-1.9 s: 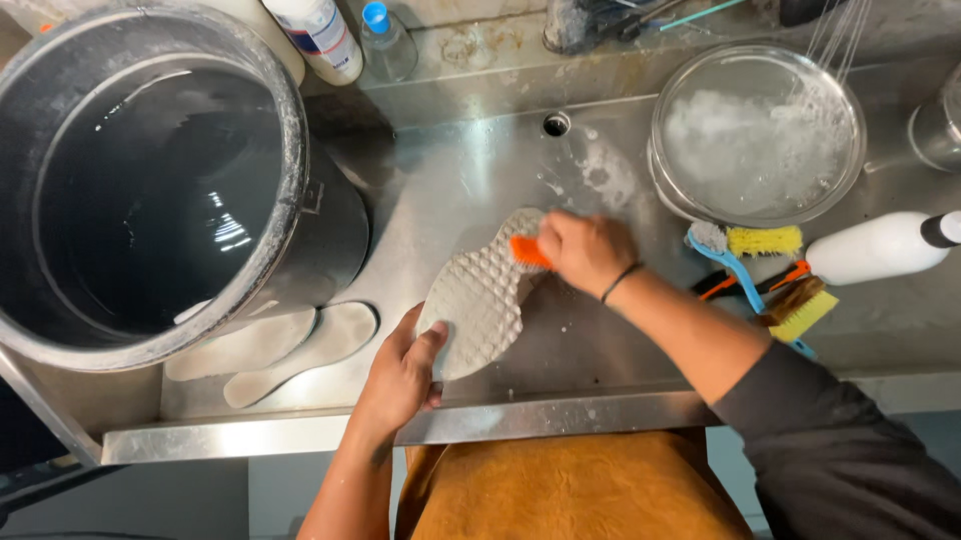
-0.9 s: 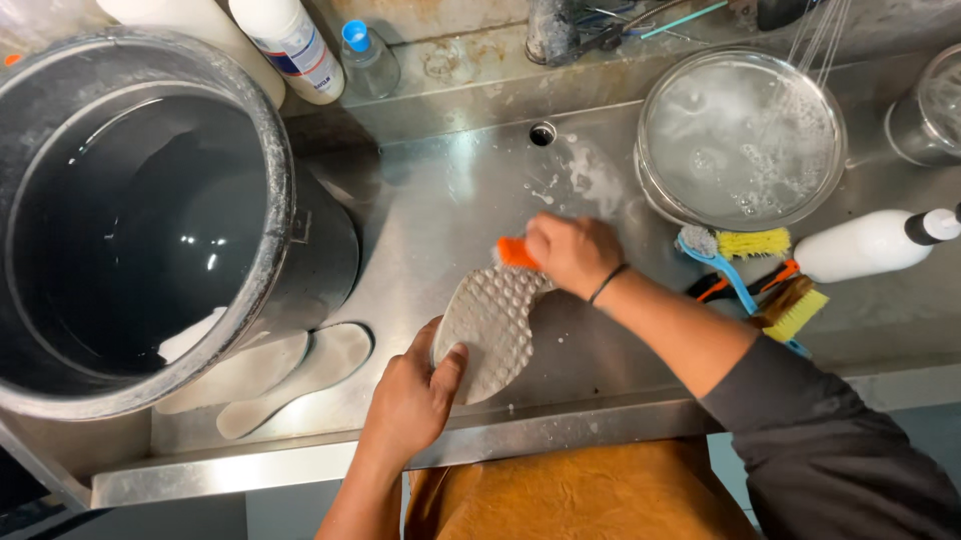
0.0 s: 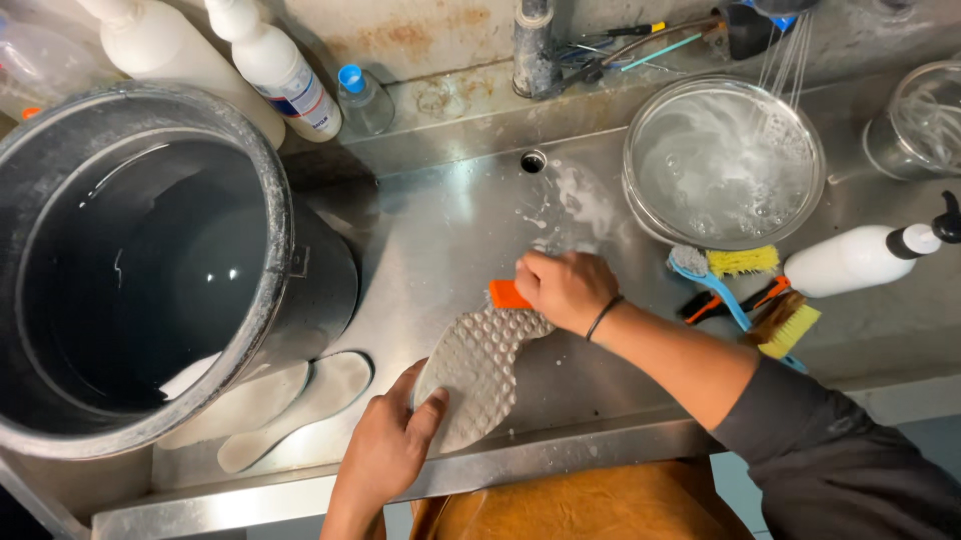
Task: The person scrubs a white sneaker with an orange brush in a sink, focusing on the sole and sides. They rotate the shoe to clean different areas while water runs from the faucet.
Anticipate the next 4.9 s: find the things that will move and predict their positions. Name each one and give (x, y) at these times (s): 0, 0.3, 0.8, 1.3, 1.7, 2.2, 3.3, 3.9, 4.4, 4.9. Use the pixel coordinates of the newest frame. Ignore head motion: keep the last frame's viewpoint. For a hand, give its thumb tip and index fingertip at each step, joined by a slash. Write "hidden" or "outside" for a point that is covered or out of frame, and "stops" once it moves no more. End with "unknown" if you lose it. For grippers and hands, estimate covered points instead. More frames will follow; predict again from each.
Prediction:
white sneaker: (483, 360) (487, 352) (483, 350) (473, 354) (474, 358) (460, 346) (492, 350) (490, 348) (477, 343) (486, 347)
orange scrub brush: (512, 294) (530, 270) (550, 257) (530, 276) (548, 275) (536, 311) (555, 280) (552, 274) (530, 303) (562, 266)
left hand: (439, 392)/(439, 364) (440, 392)/(440, 365) (435, 385)/(430, 360) (409, 386)/(421, 360) (414, 390)/(421, 363) (393, 380)/(406, 361) (452, 392)/(455, 366) (446, 390)/(467, 382) (432, 380)/(435, 410) (442, 389)/(464, 384)
right hand: (527, 269)/(548, 286) (548, 248)/(566, 265) (564, 237)/(582, 257) (546, 251)/(566, 265) (563, 250)/(583, 265) (559, 268)/(577, 285) (574, 263)/(584, 275) (571, 262)/(580, 268) (550, 279)/(570, 299) (581, 248)/(594, 262)

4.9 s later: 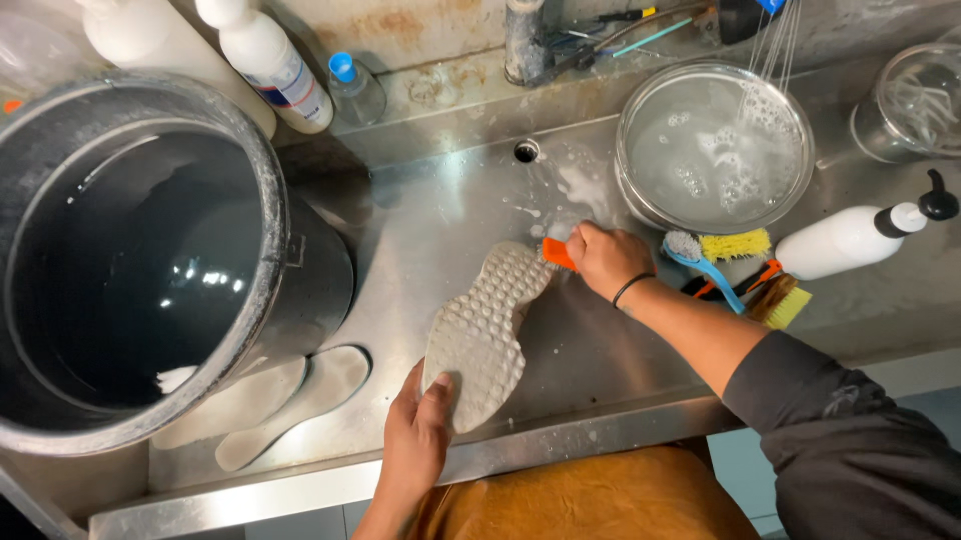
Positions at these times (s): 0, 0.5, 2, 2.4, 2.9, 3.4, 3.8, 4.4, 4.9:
white sneaker: (485, 333) (486, 333) (503, 335) (497, 339) (460, 314) (461, 307) (481, 275) (494, 263) (476, 265)
orange scrub brush: (559, 253) (512, 301) (535, 234) (510, 261) (662, 164) (540, 287) (499, 316) (494, 277) (504, 232)
left hand: (442, 375)/(463, 371) (453, 373)/(466, 352) (473, 388)/(463, 356) (466, 383)/(458, 354) (391, 353)/(377, 326) (404, 282)/(387, 282) (409, 235)/(412, 233) (409, 247)/(411, 240) (411, 244)/(415, 238)
right hand: (577, 235)/(591, 249) (532, 276)/(552, 292) (548, 216)/(555, 227) (524, 240)/(535, 248) (680, 140)/(705, 157) (557, 301)/(539, 262) (519, 339)/(501, 291) (510, 308)/(497, 251) (523, 251)/(509, 204)

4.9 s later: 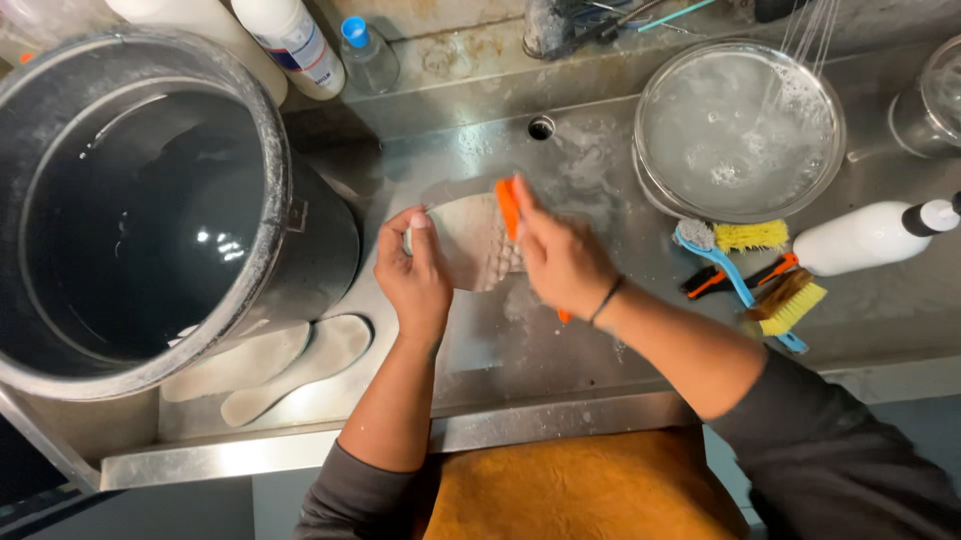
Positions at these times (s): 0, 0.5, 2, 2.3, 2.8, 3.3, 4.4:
white sneaker: (480, 243) (506, 244) (483, 272) (495, 282) stops
orange scrub brush: (510, 210) (486, 270) (540, 277) (559, 238) (531, 240) (519, 301) (525, 269)
left hand: (415, 218)/(420, 213) (417, 226)/(424, 219) (531, 329)/(492, 221) (545, 346)/(513, 229) (546, 338)/(514, 235) (557, 349)/(536, 244) (543, 339)/(512, 229)
right hand: (528, 231)/(517, 181) (503, 299)/(488, 250) (557, 226)/(577, 258) (574, 192)/(629, 213) (548, 185)/(595, 200) (501, 248)/(562, 251) (519, 225)/(569, 235)

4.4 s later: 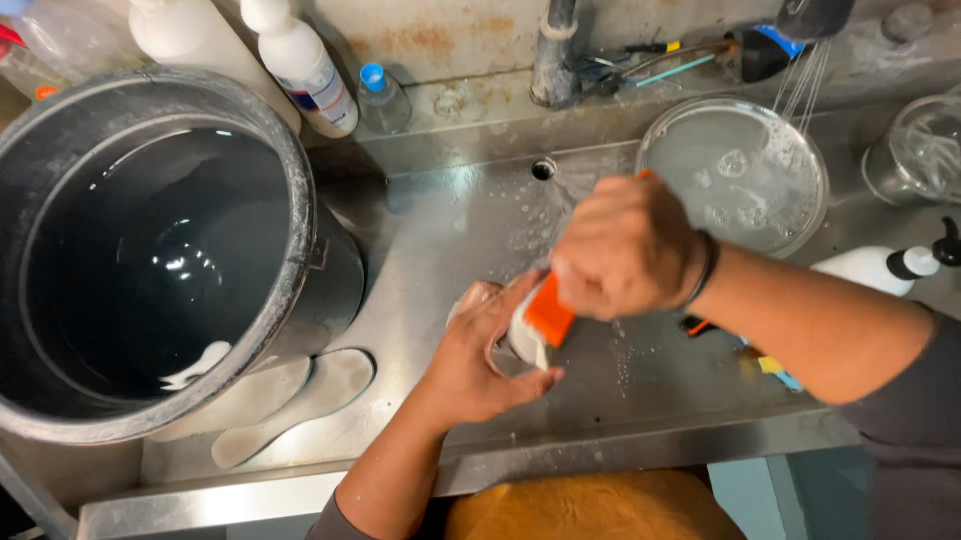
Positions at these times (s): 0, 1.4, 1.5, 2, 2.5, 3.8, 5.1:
white sneaker: (518, 327) (494, 325) (497, 339) (507, 332) (509, 343) (504, 335) (494, 322)
orange scrub brush: (550, 310) (674, 187) (703, 192) (510, 278) (515, 301) (508, 350) (688, 201)
left hand: (561, 378)/(533, 270) (469, 317)/(454, 240) (462, 315)/(465, 241) (452, 250)/(495, 230) (449, 260)/(486, 251) (450, 258)/(466, 254) (418, 256)/(437, 240)
right hand: (546, 268)/(591, 278) (704, 171)/(712, 172) (722, 184)/(738, 194) (538, 239)/(554, 265) (544, 262)/(551, 286) (532, 314)/(554, 339) (696, 221)/(699, 186)

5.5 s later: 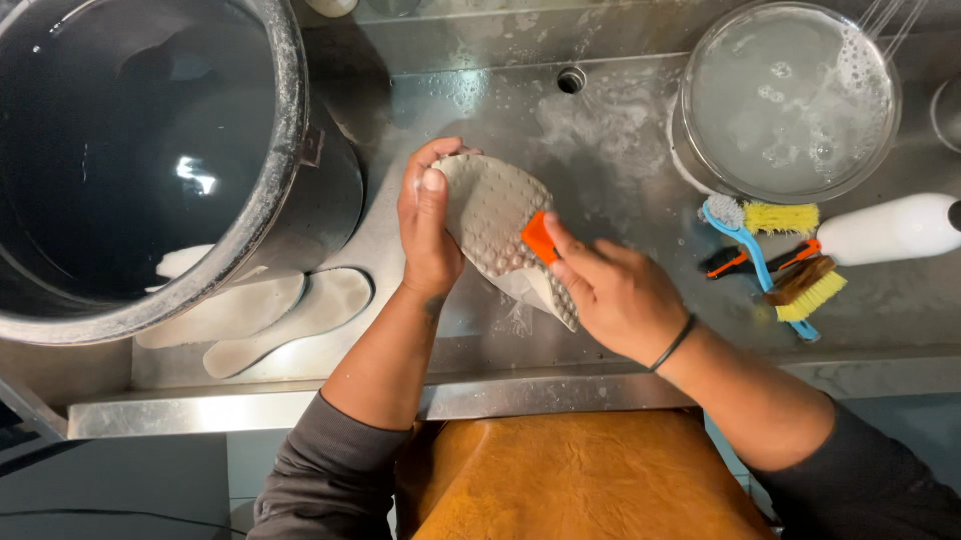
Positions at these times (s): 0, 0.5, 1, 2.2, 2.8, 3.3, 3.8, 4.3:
orange scrub brush: (541, 239) (551, 218) (571, 198) (557, 231) (549, 255) (568, 243) (591, 231) (597, 242)
left hand: (435, 174)/(455, 142) (459, 183)/(459, 150) (461, 187)/(461, 158) (449, 184)/(447, 158) (443, 184)/(443, 157) (441, 184)/(441, 158) (443, 183)/(442, 160) (434, 173)/(435, 153)
right hand: (563, 268)/(543, 224) (560, 254)/(547, 211) (582, 223)/(571, 185) (565, 264)/(551, 220) (565, 283)/(548, 245) (579, 274)/(563, 234) (601, 261)/(589, 223) (610, 266)/(597, 230)

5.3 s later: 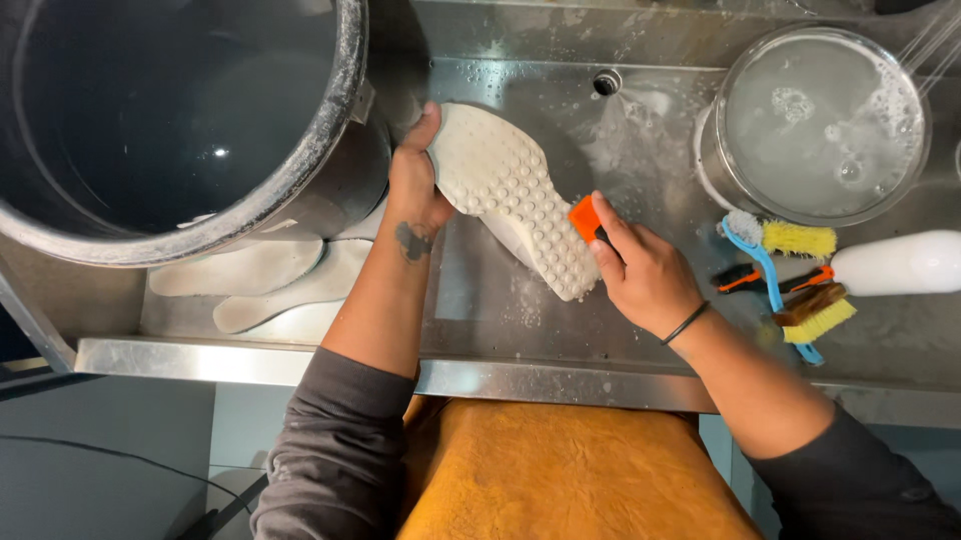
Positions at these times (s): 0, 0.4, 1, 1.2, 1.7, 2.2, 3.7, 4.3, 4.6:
white sneaker: (510, 198) (517, 188) (523, 182) (526, 182) (527, 179) (530, 171) (530, 167) (530, 166) (521, 164)
orange scrub brush: (589, 219) (594, 217) (600, 223) (609, 225) (584, 250) (572, 268) (611, 236) (619, 235) (623, 224)
left hand: (442, 107)/(458, 108) (503, 139)/(453, 139) (515, 145)/(458, 134) (520, 148)/(459, 134) (521, 148)/(460, 132) (521, 143)/(460, 127) (527, 137)/(467, 113) (519, 134)/(460, 114) (504, 128)/(450, 114)
right hand: (602, 243)/(595, 198) (606, 242)/(598, 198) (611, 254)/(603, 208) (620, 255)/(613, 211) (599, 280)/(585, 236) (587, 295)/(575, 256) (633, 201)/(646, 219) (647, 203)/(656, 223) (654, 194)/(666, 219)

